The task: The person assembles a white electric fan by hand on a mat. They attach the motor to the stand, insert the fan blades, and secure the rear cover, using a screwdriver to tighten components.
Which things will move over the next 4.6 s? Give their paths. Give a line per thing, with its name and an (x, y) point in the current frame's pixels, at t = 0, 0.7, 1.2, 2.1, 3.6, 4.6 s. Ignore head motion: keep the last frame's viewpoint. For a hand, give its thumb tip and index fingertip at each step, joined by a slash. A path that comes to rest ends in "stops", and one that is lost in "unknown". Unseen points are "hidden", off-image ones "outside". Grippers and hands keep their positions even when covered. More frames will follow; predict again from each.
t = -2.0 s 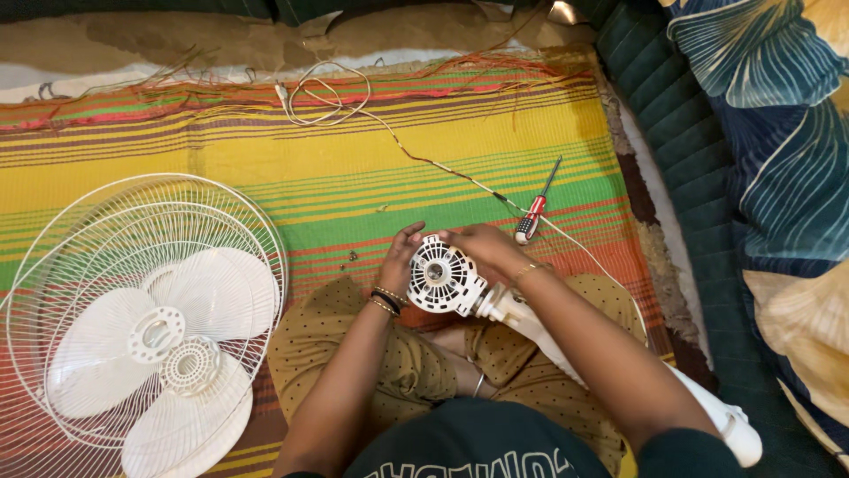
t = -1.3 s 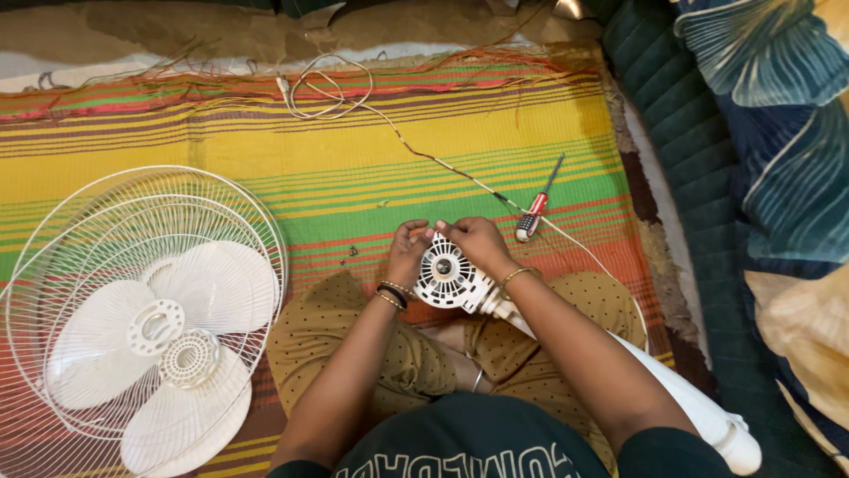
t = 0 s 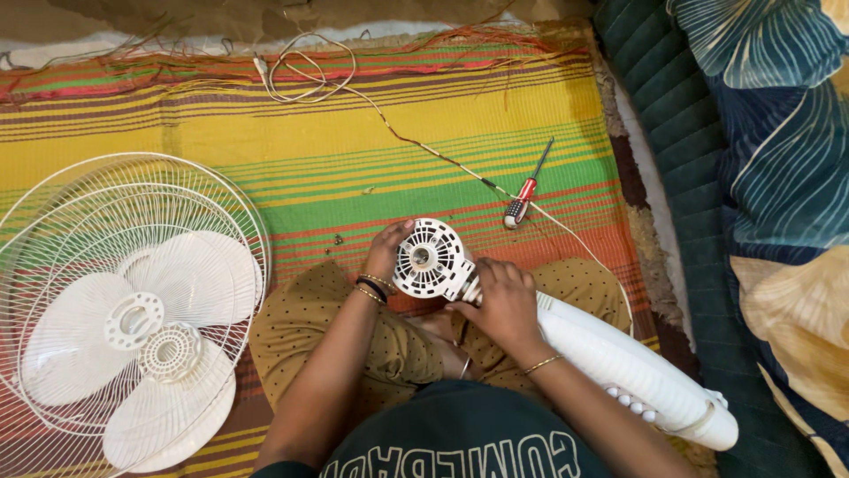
white fan motor and stand body: (550, 320) (555, 318) (561, 310) (563, 310) (560, 320) (509, 311)
left hand: (409, 223)/(417, 225) (410, 224)/(417, 226) (424, 268)/(401, 232) (455, 272)/(412, 224) (418, 225)/(411, 246) (412, 231)/(418, 239)
right hand: (452, 307)/(477, 261) (460, 299)/(481, 258) (455, 297)/(467, 246) (465, 293)/(479, 245) (469, 306)/(479, 248) (430, 213)/(441, 230)

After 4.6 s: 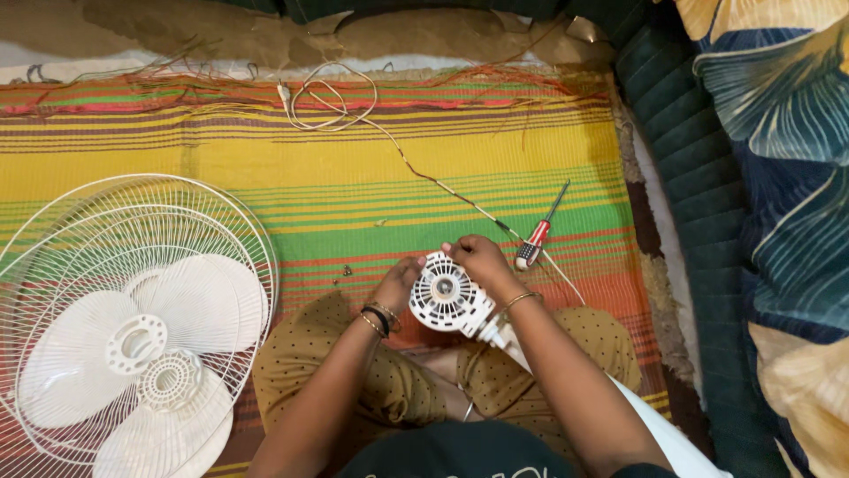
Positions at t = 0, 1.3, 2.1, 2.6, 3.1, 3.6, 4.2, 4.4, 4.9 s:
white fan motor and stand body: (517, 352) (547, 369) (551, 340) (516, 272) (521, 276) (524, 275) (524, 275) (524, 275) (538, 286)
left hand: (422, 261)/(426, 269) (435, 282)/(432, 248) (434, 301)/(439, 300) (444, 292)/(445, 282) (456, 306)/(431, 246) (417, 270)/(401, 215) (386, 254)/(376, 207) (402, 275)/(379, 240) (463, 327)/(428, 268)
right hand: (442, 248)/(452, 264) (489, 308)/(505, 304) (547, 364)/(560, 318) (524, 289)/(525, 250) (521, 290)/(514, 264) (540, 242)/(552, 200) (545, 180)/(545, 160) (542, 239)/(539, 218) (468, 300)/(475, 284)

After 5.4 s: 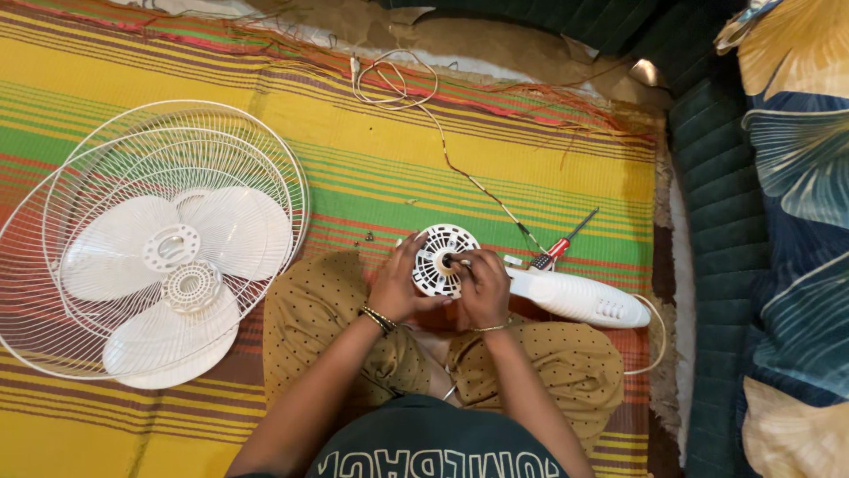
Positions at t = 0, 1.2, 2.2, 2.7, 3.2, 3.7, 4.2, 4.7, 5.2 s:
white fan motor and stand body: (528, 284) (524, 285) (524, 289) (529, 288) (537, 295) (546, 289) (545, 288) (543, 283) (540, 281)
left hand: (448, 300)/(422, 233) (445, 305)/(427, 237) (443, 305)/(427, 239) (443, 305)/(428, 241) (441, 307)/(429, 243) (440, 309)/(426, 246) (443, 291)/(439, 259) (435, 288)/(446, 275) (443, 287)/(449, 274)
right hand: (457, 265)/(457, 257) (461, 272)/(454, 259) (460, 274)/(451, 260) (469, 274)/(477, 251) (492, 292)/(490, 251) (498, 284)/(493, 261) (499, 288)/(491, 260) (493, 288)/(487, 260) (490, 289)/(484, 260)

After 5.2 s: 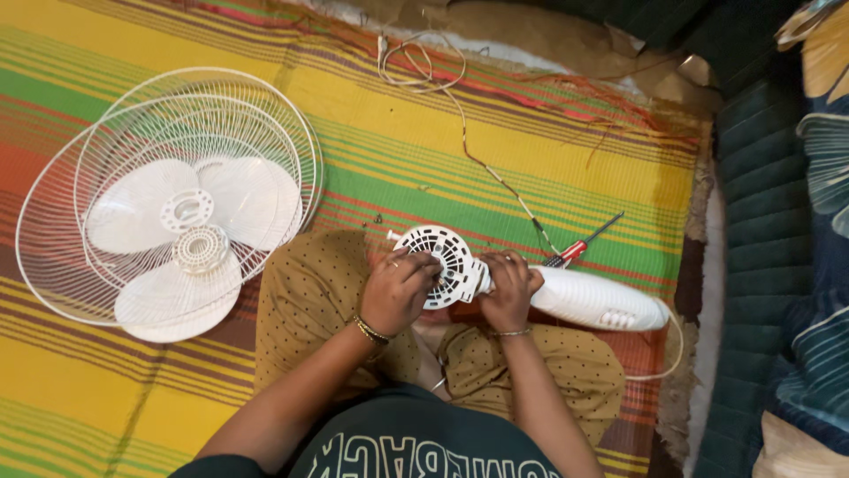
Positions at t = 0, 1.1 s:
left hand: (432, 283)/(439, 271) (430, 306)/(432, 222)

